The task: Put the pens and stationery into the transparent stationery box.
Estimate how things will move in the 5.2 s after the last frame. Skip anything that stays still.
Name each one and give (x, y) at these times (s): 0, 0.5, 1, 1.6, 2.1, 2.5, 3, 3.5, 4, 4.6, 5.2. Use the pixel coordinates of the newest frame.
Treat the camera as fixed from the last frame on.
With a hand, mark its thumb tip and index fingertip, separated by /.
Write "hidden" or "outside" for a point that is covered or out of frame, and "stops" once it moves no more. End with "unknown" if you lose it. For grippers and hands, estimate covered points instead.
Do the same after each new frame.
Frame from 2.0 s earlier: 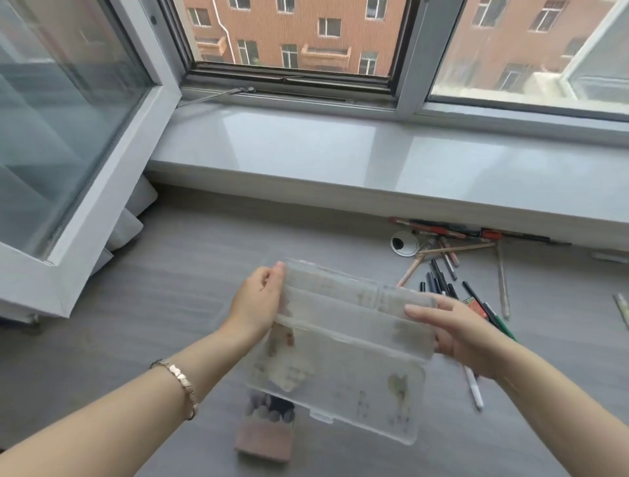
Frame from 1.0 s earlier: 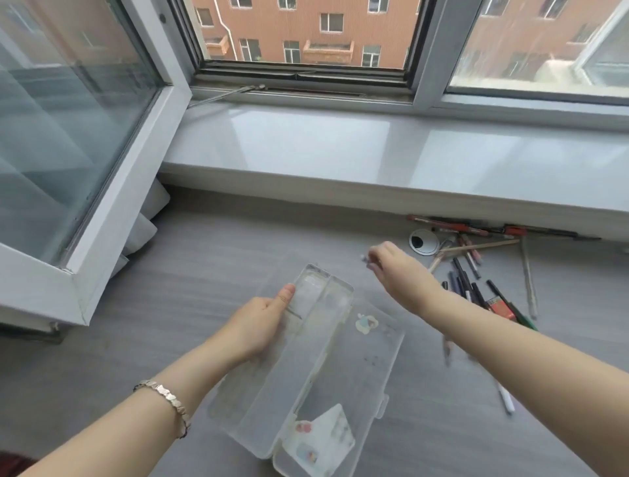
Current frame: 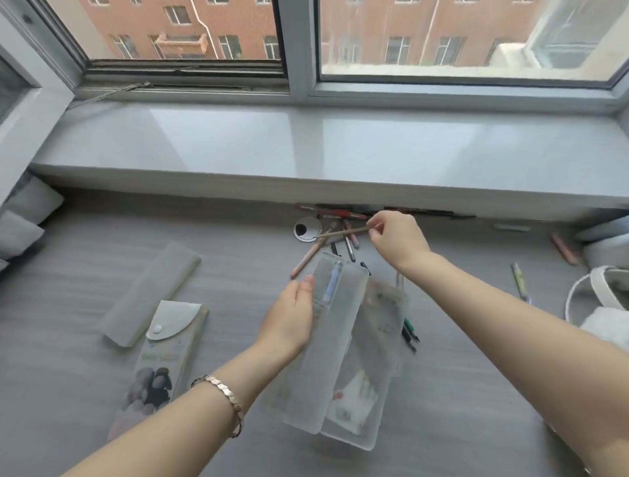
transparent stationery box: (336, 354) (323, 333) (372, 366) (391, 411) (356, 440) (315, 408) (320, 381) (397, 411) (420, 393) (431, 346) (407, 359)
blue mini highlighter: (332, 282) (310, 267) hidden hidden hidden (314, 326) (297, 305) (373, 299) (405, 289) (409, 276) (389, 284)
pink mini highlighter: (352, 236) (375, 243) (388, 273) (382, 310) (356, 340) (306, 321) (289, 304) (362, 299) (395, 289) (397, 275) (378, 282)
orange and black eraser: (366, 288) (366, 288) (366, 288) (366, 288) (366, 288) (369, 291) (367, 271) (357, 347) (391, 336) (391, 322) (371, 328)
yellow mini highlighter: (520, 280) (520, 280) (520, 280) (520, 280) (520, 280) (520, 280) (520, 280) (520, 280) (520, 280) (517, 271) (430, 283)
purple mini highlighter: (527, 313) (527, 313) (527, 313) (527, 313) (527, 313) (527, 313) (527, 313) (527, 313) (527, 313) (492, 290) (446, 259)
left hand: (305, 272)/(317, 287) (287, 259)/(295, 283) (348, 266)/(352, 292) (361, 293)/(372, 319) (336, 324)/(345, 349) (283, 316)/(297, 344) (267, 302)/(286, 306) (347, 306)/(368, 320) (381, 287)/(397, 307) (384, 272)/(400, 292) (368, 278)/(383, 301)
right hand: (375, 224)/(366, 223) (374, 249)/(375, 230) (374, 273)/(370, 243) (381, 315)/(380, 288) (347, 344)/(353, 312) (389, 296)/(365, 274) (368, 274)/(357, 252) (358, 355)/(350, 321) (392, 351)/(387, 309) (521, 289)/(531, 277) (430, 253)/(424, 243)

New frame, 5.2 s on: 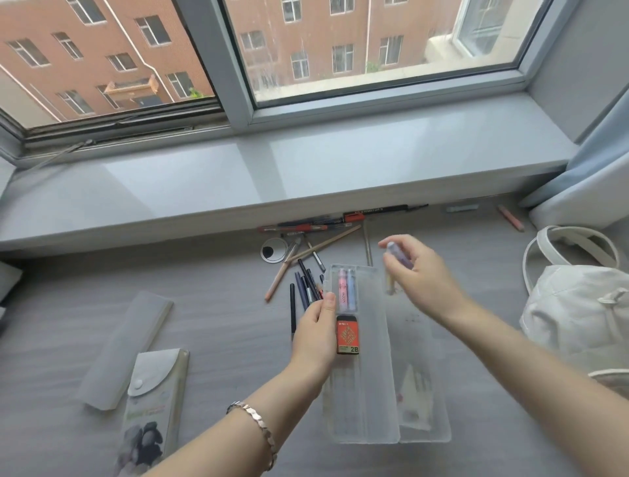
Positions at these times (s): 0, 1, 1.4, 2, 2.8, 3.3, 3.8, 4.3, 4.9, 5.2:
transparent stationery box: (381, 359) (326, 339) (323, 338) (404, 279) (419, 273) (359, 306) (327, 334) (326, 347) (342, 355) (340, 324)
blue mini highlighter: (352, 290) (273, 304) (271, 308) (369, 227) (388, 223) (316, 261) (276, 299) (271, 322) (302, 293) (305, 269)
pink mini highlighter: (343, 290) (264, 308) (262, 311) (361, 228) (380, 224) (308, 264) (268, 303) (262, 325) (293, 295) (297, 271)
orange and black eraser: (347, 335) (297, 347) (298, 351) (377, 266) (392, 255) (333, 296) (300, 344) (296, 365) (307, 344) (308, 313)
yellow mini highlighter: (390, 280) (254, 314) (252, 317) (353, 224) (375, 217) (301, 263) (257, 306) (250, 331) (283, 292) (287, 265)
purple mini highlighter: (399, 255) (340, 379) (329, 388) (393, 322) (403, 306) (366, 342) (339, 416) (333, 417) (326, 418) (322, 377)
coral mini highlighter: (511, 218) (511, 218) (511, 218) (511, 218) (452, 249) (396, 278) (345, 392) (326, 405) (306, 419) (305, 382)
teal mini highlighter: (462, 208) (462, 208) (462, 208) (462, 208) (420, 238) (385, 264) (331, 382) (324, 396) (317, 410) (315, 377)
left hand: (331, 288)/(350, 308) (260, 316)/(276, 322) (259, 321)/(274, 325) (349, 230)/(357, 243) (369, 222)/(377, 237) (303, 267)/(320, 281) (266, 305)/(283, 320) (258, 332)/(281, 343) (274, 303)/(291, 303) (278, 273)/(296, 285)
right hand: (382, 253)/(376, 245) (330, 379)/(320, 355) (337, 398)/(323, 377) (466, 233)/(461, 215) (462, 211)/(462, 195) (377, 273)/(362, 254) (326, 388)/(309, 362) (301, 422)/(292, 404) (352, 317)/(337, 313) (395, 237)/(381, 225)

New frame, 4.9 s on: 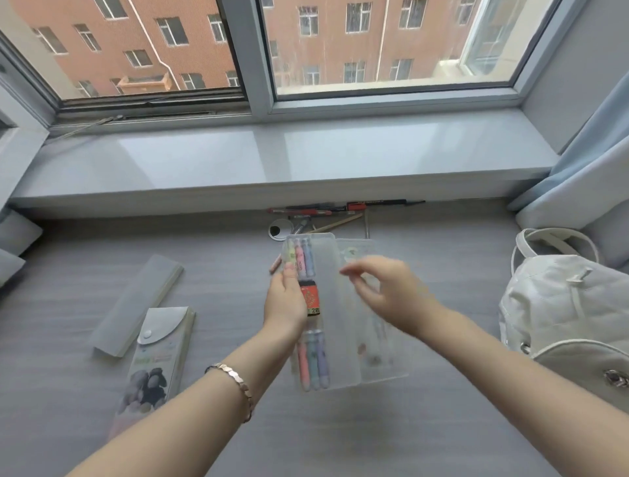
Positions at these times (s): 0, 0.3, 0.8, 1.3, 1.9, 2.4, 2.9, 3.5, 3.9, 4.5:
transparent stationery box: (339, 313) (339, 288) (339, 288) (330, 318) (334, 327) (323, 325) (320, 318) (321, 325) (318, 328) (324, 329)
blue mini highlighter: (309, 257) (312, 238) (306, 242) (293, 267) (295, 272) (289, 276) (281, 283) (286, 284) (274, 285) (284, 282)
pink mini highlighter: (300, 258) (304, 239) (298, 243) (285, 269) (288, 274) (282, 278) (274, 286) (278, 286) (265, 288) (276, 285)
orange and black eraser: (310, 298) (312, 276) (306, 277) (292, 304) (295, 312) (297, 316) (298, 317) (299, 324) (284, 324) (292, 322)
yellow mini highlighter: (292, 253) (297, 233) (291, 239) (278, 267) (280, 271) (274, 276) (264, 286) (268, 286) (257, 288) (267, 284)
purple mini highlighter: (322, 360) (321, 330) (318, 328) (306, 359) (310, 370) (318, 374) (334, 373) (328, 377) (314, 377) (317, 376)
coral mini highlighter: (304, 364) (305, 330) (301, 325) (288, 357) (293, 371) (300, 378) (318, 380) (311, 385) (297, 384) (301, 382)
teal mini highlighter: (313, 361) (313, 329) (309, 324) (297, 356) (301, 369) (308, 375) (326, 376) (320, 380) (305, 379) (309, 378)
black marker with gold lettering: (385, 203) (385, 203) (377, 213) (427, 223) (402, 260) (348, 314) (330, 329) (334, 326) (401, 307) (409, 288)
thin black pen: (415, 203) (415, 203) (423, 234) (432, 270) (408, 298) (328, 292) (311, 335) hidden hidden (403, 290)
left hand: (284, 260)/(297, 267) (288, 238)/(302, 252) (281, 242)/(288, 248) (271, 271)/(292, 283) (273, 275)/(296, 289) (268, 281)/(288, 293) (266, 292)/(277, 301) (266, 292)/(283, 298) (254, 295)/(274, 301) (264, 290)/(280, 297)
right hand: (352, 275)/(339, 271) (393, 223)/(381, 213) (398, 213)/(395, 202) (431, 239)/(433, 241) (402, 276)/(395, 271) (324, 316)/(326, 334) (317, 335)/(335, 348) (337, 328)/(337, 326) (405, 322)/(403, 307) (417, 299)/(420, 295)

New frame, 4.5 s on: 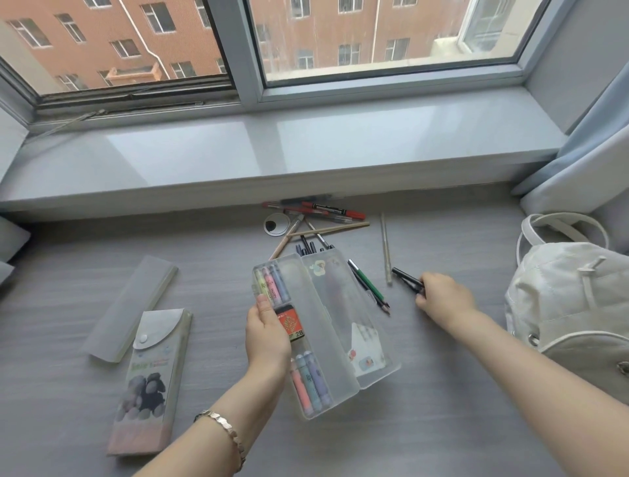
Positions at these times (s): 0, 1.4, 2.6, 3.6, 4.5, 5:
transparent stationery box: (324, 329) (319, 336) (292, 296) (322, 341) (330, 354) (330, 352)
blue mini highlighter: (280, 282) (284, 283) (252, 253) (282, 284) (292, 292) (291, 286)
pink mini highlighter: (272, 285) (275, 286) (244, 256) (273, 287) (284, 294) (283, 288)
orange and black eraser: (290, 324) (295, 325) (257, 290) (285, 329) (295, 337) (293, 333)
yellow mini highlighter: (262, 284) (264, 283) (237, 253) (265, 284) (275, 292) (274, 286)
purple mini highlighter: (318, 379) (324, 386) (275, 340) (300, 396) (315, 413) (306, 404)
coral mini highlighter: (301, 388) (307, 394) (258, 349) (280, 403) (294, 420) (286, 411)
teal mini highlighter: (310, 383) (316, 389) (267, 343) (290, 399) (305, 416) (296, 405)
black marker with gold lettering: (411, 281) (336, 325) (291, 312) (320, 363) (341, 400) (331, 392)
thin black pen: (405, 283) (323, 309) (287, 313) hidden hidden hidden
red and black twin marker: (333, 210) (333, 210) (337, 221) (360, 300) (321, 356) (315, 371)
clear gel pen with dark core: (329, 217) (329, 217) (325, 220) (341, 326) (331, 397) (322, 383)
left hand: (259, 291)/(277, 298) (262, 291)/(282, 299) (229, 259)/(250, 268) (254, 291)/(278, 300) (265, 298)/(290, 307) (263, 293)/(288, 297)
right hand: (420, 292)/(423, 288) (322, 326)/(329, 329) (351, 230)/(352, 223) (330, 285)/(326, 315) (288, 337)/(295, 279) (300, 310)/(299, 291)

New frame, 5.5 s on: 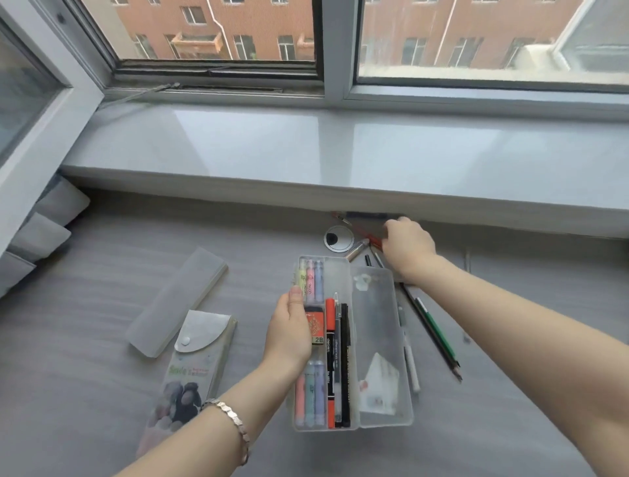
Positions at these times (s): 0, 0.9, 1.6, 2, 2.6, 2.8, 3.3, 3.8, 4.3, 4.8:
transparent stationery box: (352, 344) (389, 399) (389, 422) (394, 424) (403, 436) (401, 435) (372, 446) (367, 450) (319, 411) (311, 416)
blue mini highlighter: (318, 280) (346, 315) (349, 333) (340, 333) hidden hidden hidden hidden hidden hidden
pink mini highlighter: (311, 280) (336, 315) (338, 334) (329, 334) hidden hidden hidden hidden hidden hidden
orange and black eraser: (316, 326) (339, 368) (345, 391) (341, 393) hidden hidden hidden hidden hidden hidden
yellow mini highlighter: (302, 277) (327, 312) (328, 331) (320, 332) hidden hidden hidden hidden hidden hidden
purple mini highlighter: (320, 393) (347, 455) outside outside hidden hidden hidden hidden hidden hidden
coral mini highlighter: (300, 398) (322, 458) outside outside hidden hidden hidden hidden hidden hidden
teal mini highlighter: (310, 394) (335, 454) outside outside hidden hidden hidden hidden hidden hidden
black marker with gold lettering: (345, 364) (384, 456) (397, 449) (393, 441) hidden hidden hidden hidden hidden hidden
red and black twin marker: (330, 362) (359, 416) (372, 444) (369, 440) hidden hidden hidden hidden hidden hidden
clear gel pen with dark core: (337, 356) (368, 417) (383, 471) (383, 469) hidden hidden hidden hidden hidden hidden
red gel pen: (374, 241) (381, 401) (379, 425) (374, 421) hidden hidden hidden hidden hidden hidden
white and green mechanical pencil: hidden hidden hidden hidden hidden hidden (437, 401) (437, 401) (413, 351) (423, 357)
left hand: (291, 282)/(309, 286) (318, 317)/(343, 329) (317, 340)/(350, 346) (315, 346)/(334, 341) (381, 389)/(381, 370) (382, 383)/(382, 372) (364, 377)/(365, 373) (325, 378)/(361, 381) (253, 351)/(266, 356) (237, 359)/(263, 358)
right hand: (391, 237)/(390, 231) (376, 355)/(371, 335) (422, 410)/(423, 330) (500, 405)/(420, 372) (383, 452)/(394, 386) (381, 447)/(393, 390) (357, 457)/(362, 393) (400, 410)/(393, 420) (404, 365)/(397, 363) (437, 374)/(404, 363)

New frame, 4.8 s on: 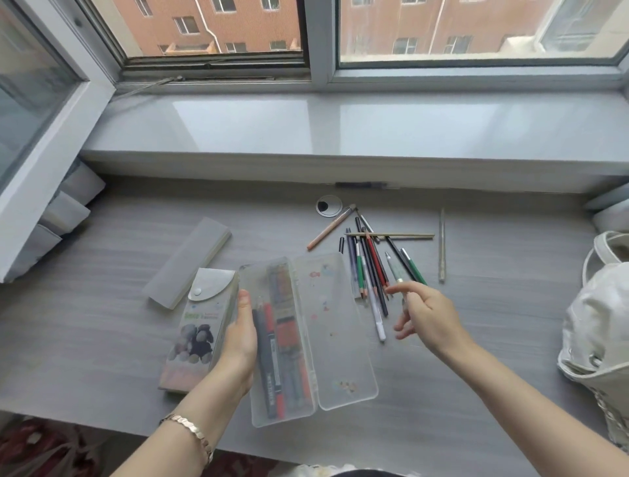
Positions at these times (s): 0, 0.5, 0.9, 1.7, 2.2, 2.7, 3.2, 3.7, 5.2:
transparent stationery box: (307, 337) (319, 341) (310, 339) (289, 326) (284, 313) (318, 331) (343, 344) (353, 346) (332, 308)
white and green mechanical pencil: (395, 275) (317, 346) (311, 347) (283, 333) (276, 317) (310, 342) (335, 354) (349, 361) (329, 309)
white gel pen: (376, 313) (376, 313) (371, 305) (344, 250) (348, 246) (308, 256) (369, 268) (352, 308) (312, 309)
dark blue pen: (352, 258) (352, 258) (352, 258) (352, 258) (345, 236) (299, 329) (324, 355) (337, 359) (320, 319)
translucent beige pen: (442, 245) (442, 245) (442, 245) (442, 245) (442, 245) (442, 245) (442, 245) (442, 245) (413, 206)
left hand: (243, 288)/(265, 296) (263, 291)/(283, 306) (256, 288)/(274, 305) (230, 278)/(248, 291) (229, 265)/(250, 278) (263, 275)/(290, 286) (280, 285)/(303, 298) (295, 282)/(320, 298) (287, 252)/(300, 272)
right hand: (411, 297)/(384, 291) (298, 336)/(314, 352) (353, 309)/(375, 304) (352, 272)/(354, 273) (355, 260)/(359, 271) (305, 295)/(316, 307) (372, 274)/(344, 262) (336, 287)/(334, 300) (407, 220)/(404, 219)

